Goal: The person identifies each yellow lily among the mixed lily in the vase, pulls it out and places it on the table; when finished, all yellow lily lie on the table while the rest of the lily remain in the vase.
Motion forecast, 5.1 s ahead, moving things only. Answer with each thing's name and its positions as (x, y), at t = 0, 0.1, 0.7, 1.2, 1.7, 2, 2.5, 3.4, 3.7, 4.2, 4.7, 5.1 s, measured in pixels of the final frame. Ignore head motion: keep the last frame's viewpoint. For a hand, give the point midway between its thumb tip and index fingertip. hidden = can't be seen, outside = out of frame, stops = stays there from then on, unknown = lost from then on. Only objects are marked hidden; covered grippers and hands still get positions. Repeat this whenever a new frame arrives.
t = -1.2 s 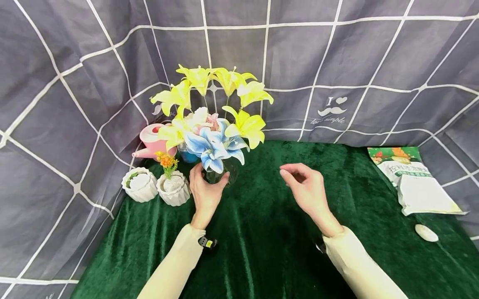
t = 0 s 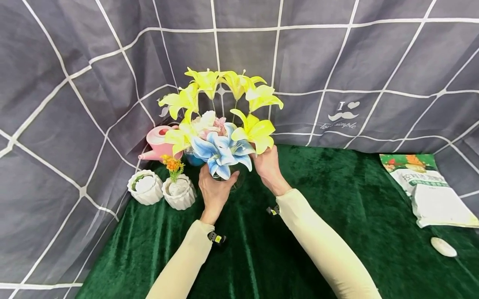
yellow artificial lily: (255, 131) (257, 130) (268, 128) (282, 126) (311, 119) (351, 119) (386, 129) (370, 151) (367, 155) (365, 155) stops
right hand: (249, 143) (249, 142) (254, 134) (265, 132) (290, 128) (322, 129) (366, 143) (367, 168) (365, 171) (364, 171) (363, 171) (366, 162)

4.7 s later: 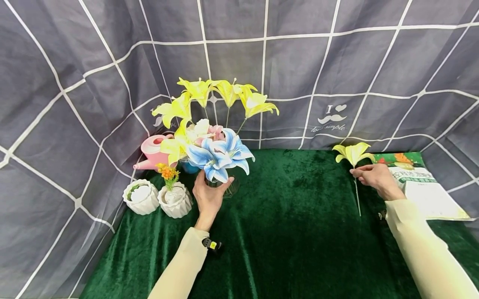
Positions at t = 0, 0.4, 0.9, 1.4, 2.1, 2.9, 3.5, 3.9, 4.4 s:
yellow artificial lily: (255, 104) (255, 104) (255, 104) (255, 104) (255, 104) (259, 104) (271, 100) (279, 98) (291, 93)
right hand: (355, 170) (356, 162) (326, 149) (279, 135) (246, 127) (242, 128) (250, 124) (255, 121) (264, 116)

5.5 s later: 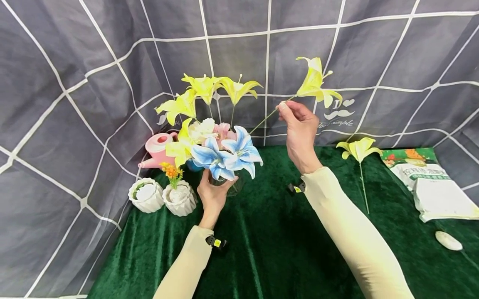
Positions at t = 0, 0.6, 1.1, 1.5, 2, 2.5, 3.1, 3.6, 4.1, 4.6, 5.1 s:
yellow artificial lily: (314, 82) (386, 66) (425, 60) (367, 104) (337, 137) (331, 147) stops
right hand: (285, 103) (337, 87) (379, 98) (356, 135) (337, 162) (335, 170) (335, 170) (331, 153) (296, 133) (252, 119) (233, 120)

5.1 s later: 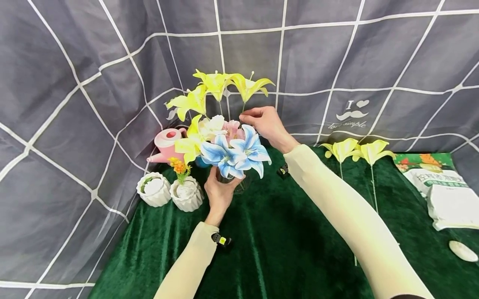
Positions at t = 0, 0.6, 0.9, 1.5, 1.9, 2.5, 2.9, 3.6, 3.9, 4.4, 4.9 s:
yellow artificial lily: (248, 86) (255, 85) (266, 82) (290, 70) (319, 60) (370, 54) (439, 42) (404, 64) (360, 94) (326, 132) (316, 145)
right hand: (243, 117) (248, 116) (253, 112) (268, 100) (287, 90) (325, 80) (371, 71) (370, 109) (347, 131) (324, 160) (318, 169)

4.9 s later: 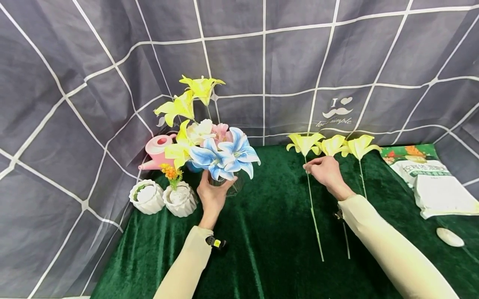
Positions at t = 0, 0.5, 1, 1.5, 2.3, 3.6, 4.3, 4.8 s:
yellow artificial lily: (305, 144) (301, 147) (300, 148) (301, 145) (296, 146) (280, 140) stops
right hand: (308, 166) (306, 170) (305, 171) (305, 168) (304, 167) (243, 115) (213, 115) (211, 118)

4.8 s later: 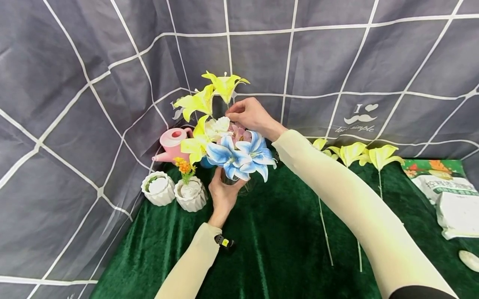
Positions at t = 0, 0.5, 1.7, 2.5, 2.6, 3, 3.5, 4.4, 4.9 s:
yellow artificial lily: (225, 86) (236, 79) (276, 68) (316, 61) (327, 59) (377, 52) (448, 32) (315, 112) (290, 139)
right hand: (229, 116) (235, 111) (260, 99) (288, 90) (296, 88) (334, 78) (383, 70) (309, 142) (291, 163)

